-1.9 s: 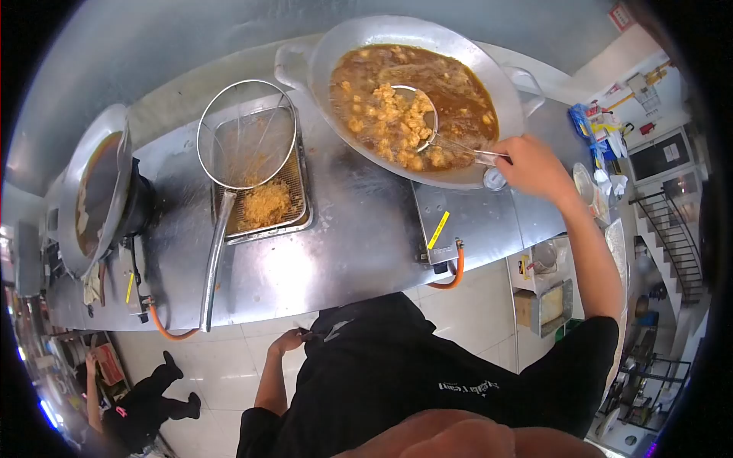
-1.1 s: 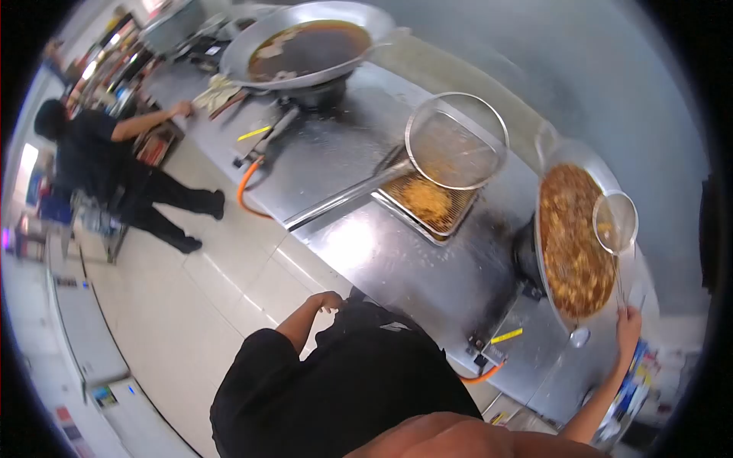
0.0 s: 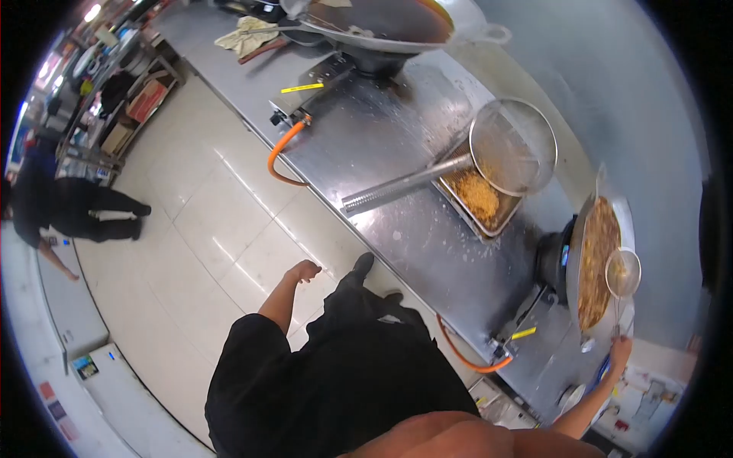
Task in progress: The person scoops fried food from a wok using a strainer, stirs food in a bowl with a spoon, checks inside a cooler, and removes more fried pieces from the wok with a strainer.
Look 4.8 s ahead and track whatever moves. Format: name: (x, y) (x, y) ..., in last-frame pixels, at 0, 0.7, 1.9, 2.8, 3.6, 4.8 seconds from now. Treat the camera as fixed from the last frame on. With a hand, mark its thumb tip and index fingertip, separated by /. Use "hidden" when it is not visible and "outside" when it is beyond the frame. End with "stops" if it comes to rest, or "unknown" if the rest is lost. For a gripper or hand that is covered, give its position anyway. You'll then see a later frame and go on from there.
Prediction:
small wire mesh strainer: (623, 273) (626, 297) (520, 164) (498, 157) (498, 157) hidden
left hand: (319, 272)/(318, 272) (299, 333)/(298, 331) (287, 360)/(287, 356) (229, 348)/(233, 347) (223, 349)/(217, 337) (81, 232)/(85, 233)
right hand: (619, 335)/(618, 338) (612, 356)/(611, 353) (536, 242)/(538, 240) (288, 257)/(287, 246) (197, 279)/(202, 272) (99, 174)/(104, 170)

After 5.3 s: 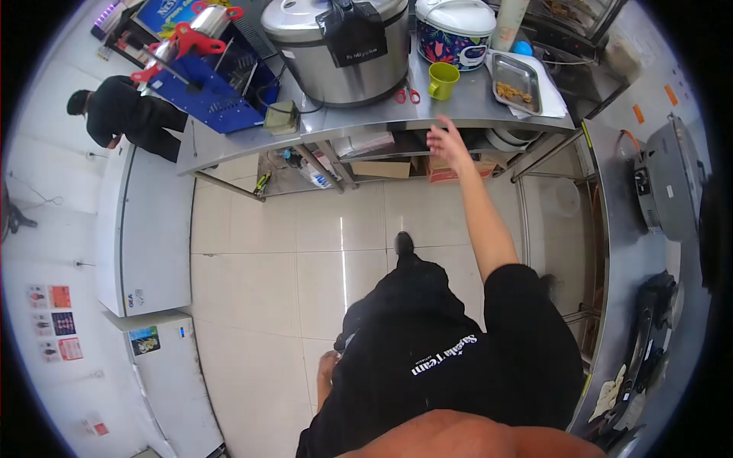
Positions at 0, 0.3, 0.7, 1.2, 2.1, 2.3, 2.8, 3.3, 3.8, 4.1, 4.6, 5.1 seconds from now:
lime green plastic mug: (443, 80) (443, 80) (433, 91) (419, 78) (437, 65) (436, 59) (445, 57) (448, 51) (453, 52) (452, 47) (432, 50) (448, 84)
left hand: (333, 352)/(332, 351) (339, 320)/(338, 316) (323, 270)/(324, 270) (323, 252)/(324, 253) (333, 264)/(335, 265) (334, 260)/(336, 262) (335, 261)/(336, 263) (335, 264)/(336, 267) (337, 264)/(338, 266) (338, 265)/(339, 267) (335, 263)/(336, 261) (335, 271)/(336, 271)
right hand: (433, 129)/(437, 121) (428, 89)/(426, 93) (442, 105)/(442, 118) (454, 83)/(436, 78) (476, 76)/(458, 54) (478, 70)/(462, 49) (477, 66)/(468, 44) (465, 44)/(471, 37) (487, 58)/(481, 37) (488, 62)/(478, 32) (476, 41)/(461, 57) (457, 90)/(459, 104)

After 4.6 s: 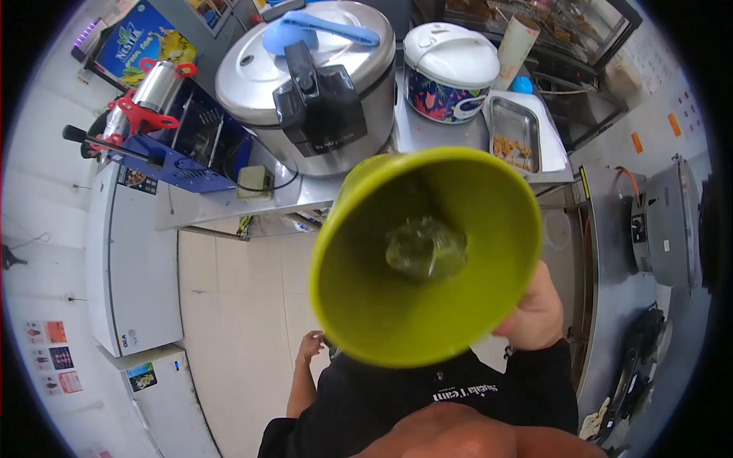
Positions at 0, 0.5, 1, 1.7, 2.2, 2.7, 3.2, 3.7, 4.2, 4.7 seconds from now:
lime green plastic mug: (425, 254) (440, 159) (427, 131) stops
left hand: (320, 334)/(321, 330) (321, 342)/(322, 340) (325, 358)/(327, 356) (336, 392)/(337, 388) (363, 439)/(365, 437) (381, 409)/(382, 407) (421, 370)/(418, 368) (426, 380)/(422, 379) (429, 375)/(424, 375) (410, 384)/(407, 382)
right hand: (488, 332)/(462, 302) (451, 175)/(451, 192) (429, 145)/(425, 156) (394, 339)/(397, 335) (416, 365)/(418, 361) (422, 347)/(422, 341) (518, 297)/(517, 296) (490, 310)/(488, 308) (503, 301)/(502, 301) (482, 314)/(481, 312)

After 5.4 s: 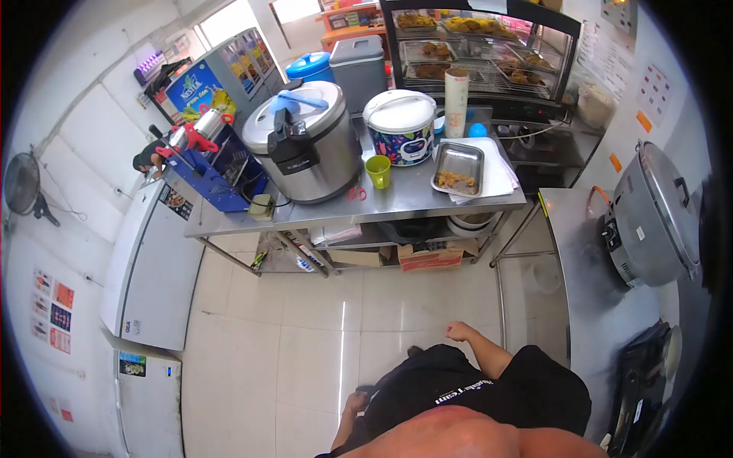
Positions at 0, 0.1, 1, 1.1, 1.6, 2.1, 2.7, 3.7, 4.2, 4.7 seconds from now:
round metal bowl: (471, 219) (471, 219) (471, 219) (471, 219) (471, 219) (471, 219) hidden (465, 230) (446, 254) (467, 252)
left hand: (366, 391)/(367, 397) (372, 385)/(372, 390) (379, 391)/(378, 393) (378, 387)/(377, 387) (386, 355)/(384, 356) (378, 364)/(376, 364) (376, 342)/(375, 344) (404, 286)/(401, 291) (423, 258)/(418, 262) (442, 255)/(432, 243)
right hand: (447, 335)/(448, 334) (456, 335)/(457, 335) (465, 332)/(465, 332) (466, 329)/(465, 330) (491, 342)/(492, 345) (480, 302)/(480, 304) (476, 222)/(474, 226) (482, 230)/(480, 230) (477, 248)/(478, 251) (468, 247)/(460, 245)

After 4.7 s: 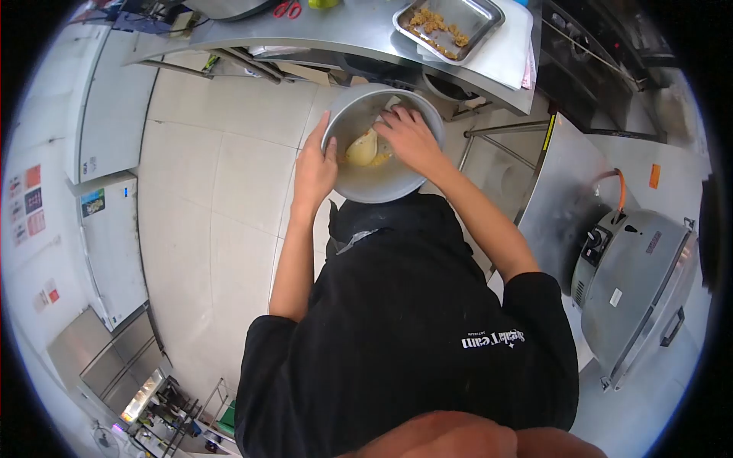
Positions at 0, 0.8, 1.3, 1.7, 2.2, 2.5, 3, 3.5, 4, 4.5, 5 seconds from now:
round metal bowl: (383, 143) (423, 156) (431, 153) (439, 161) (436, 152) (432, 155) (429, 157) (428, 157) (420, 157) (427, 131) (452, 101)
cream plastic spoon: (365, 145) (389, 157) (424, 163) (438, 162) (436, 155) (429, 143) (399, 151) (430, 148) (428, 155) (446, 136) hidden
left hand: (333, 139)/(328, 115) (370, 142)/(368, 117) (381, 137)/(377, 110) (402, 143)/(400, 116) (389, 138)/(387, 111) (385, 142)/(382, 115) (381, 142)/(378, 117) (382, 145)/(378, 122) (380, 152)/(375, 136) (390, 128)/(387, 123) (424, 85)/(420, 79)
right hand: (393, 136)/(381, 126) (418, 172)/(415, 160) (453, 180)/(453, 177) (451, 181)/(452, 179) (457, 177)/(458, 176) (451, 166)/(453, 163) (426, 165)/(428, 164) (461, 166)/(460, 165) (456, 164)/(449, 156) (474, 162)/(490, 145) (481, 221)/(489, 217)

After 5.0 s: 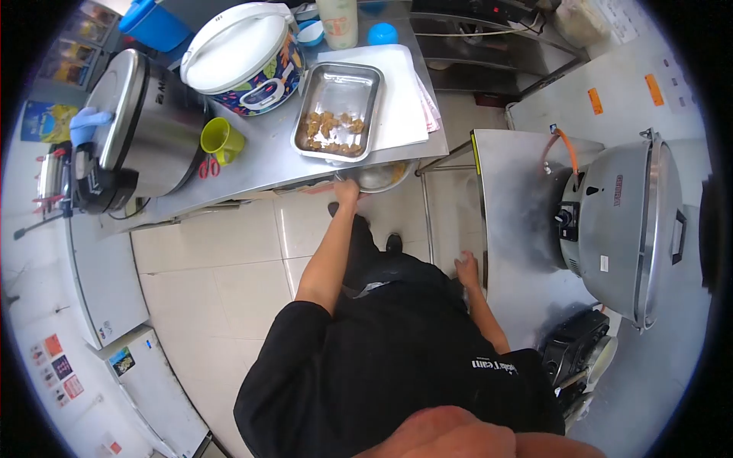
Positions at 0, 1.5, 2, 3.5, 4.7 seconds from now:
round metal bowl: (380, 175) hidden outside hidden hidden
left hand: (350, 176)/(345, 170) (379, 322)/(387, 301) outside (19, 218)/(18, 217) (55, 110)/(59, 99)
right hand: (457, 261)/(464, 252) (440, 244)/(440, 236) (434, 243)/(434, 236) (150, 106)/(151, 107) unknown

